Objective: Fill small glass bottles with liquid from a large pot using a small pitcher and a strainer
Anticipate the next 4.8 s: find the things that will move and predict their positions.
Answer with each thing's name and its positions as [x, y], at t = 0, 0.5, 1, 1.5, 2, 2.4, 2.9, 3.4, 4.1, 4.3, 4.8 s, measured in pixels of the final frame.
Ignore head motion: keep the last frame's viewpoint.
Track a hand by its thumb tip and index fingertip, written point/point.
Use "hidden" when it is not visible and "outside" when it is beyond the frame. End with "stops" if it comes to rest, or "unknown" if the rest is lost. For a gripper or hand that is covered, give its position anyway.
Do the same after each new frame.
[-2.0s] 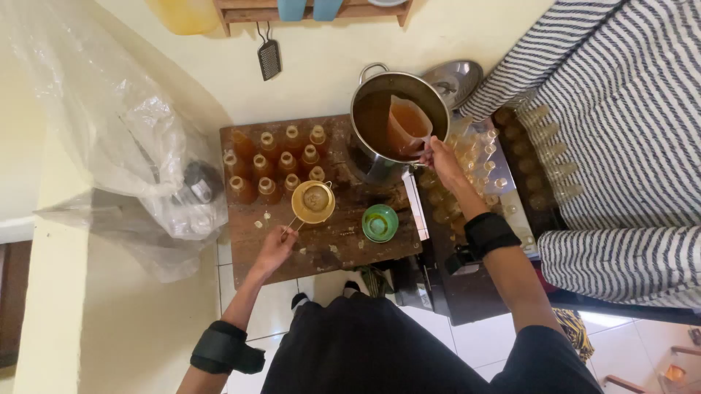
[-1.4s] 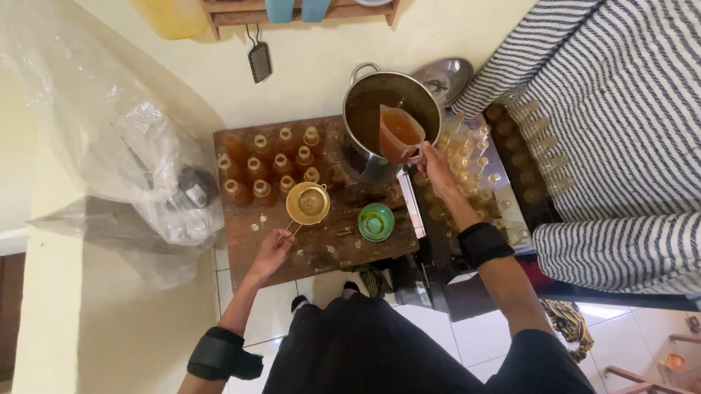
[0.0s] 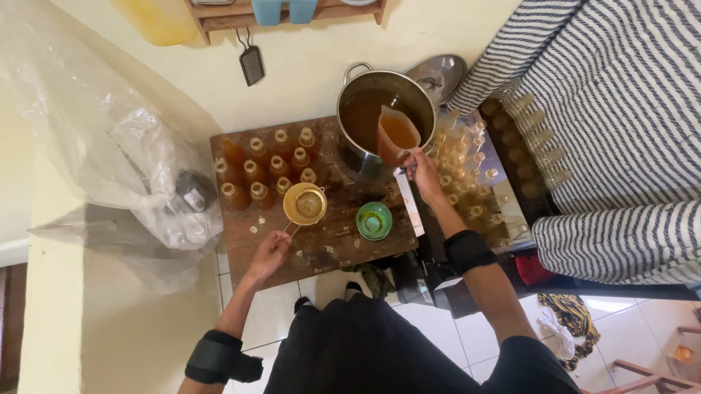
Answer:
small clear plastic pitcher: [396, 137] [398, 135] [395, 139] [360, 165] [341, 192] stops
right hand: [419, 148]/[411, 161] [419, 146]/[409, 163] [422, 149]/[414, 167] [393, 163]/[395, 182] [372, 182]/[378, 200] [369, 184]/[376, 200] [368, 180]/[377, 196] [369, 179]/[379, 198] [369, 179]/[373, 197] stops

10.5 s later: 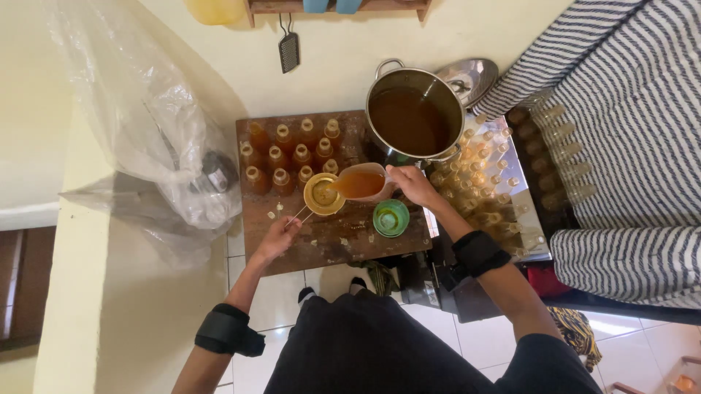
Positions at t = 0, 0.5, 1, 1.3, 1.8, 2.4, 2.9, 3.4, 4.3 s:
right hand: [389, 168]/[385, 181] [389, 168]/[395, 186] [391, 167]/[388, 181] [391, 167]/[390, 182] [391, 167]/[394, 184] [391, 164]/[397, 181] [390, 163]/[402, 179] [389, 164]/[401, 181] [389, 162]/[393, 178]

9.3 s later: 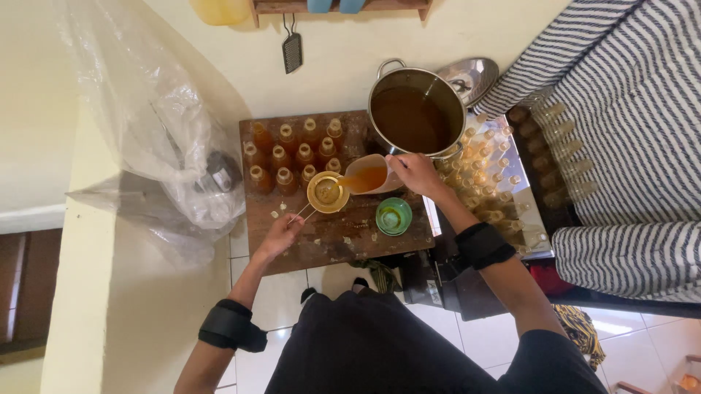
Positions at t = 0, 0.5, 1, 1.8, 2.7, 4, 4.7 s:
right hand: [388, 157]/[397, 169] [387, 159]/[392, 167] [386, 160]/[397, 171] [385, 158]/[397, 171] [396, 152]/[397, 170] [393, 183]/[390, 196] [380, 191]/[377, 199]

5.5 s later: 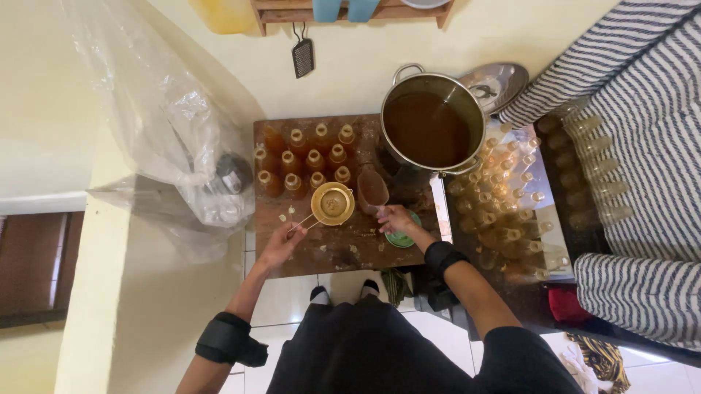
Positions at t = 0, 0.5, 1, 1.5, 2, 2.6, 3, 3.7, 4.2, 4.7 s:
small gold mesh strainer: [333, 204] [334, 202] [336, 202] [338, 203] [359, 195] [414, 203] [433, 215] [422, 215] [422, 213] [410, 221]
left hand: [304, 231]/[304, 233] [306, 229]/[304, 231] [307, 228]/[306, 230] [309, 227]/[308, 228] [326, 218]/[324, 219] [372, 221]/[369, 222] [392, 232]/[388, 234] [387, 232]/[384, 233] [388, 232]/[384, 228] [358, 249]/[349, 242]
right hand: [381, 207]/[379, 213] [380, 212]/[377, 215] [382, 223]/[376, 217] [386, 214]/[385, 210] [379, 213]/[372, 215] [449, 216]/[441, 217] [470, 223]/[461, 223] [470, 228]/[462, 228] [470, 228]/[462, 227] [444, 222]/[437, 220]

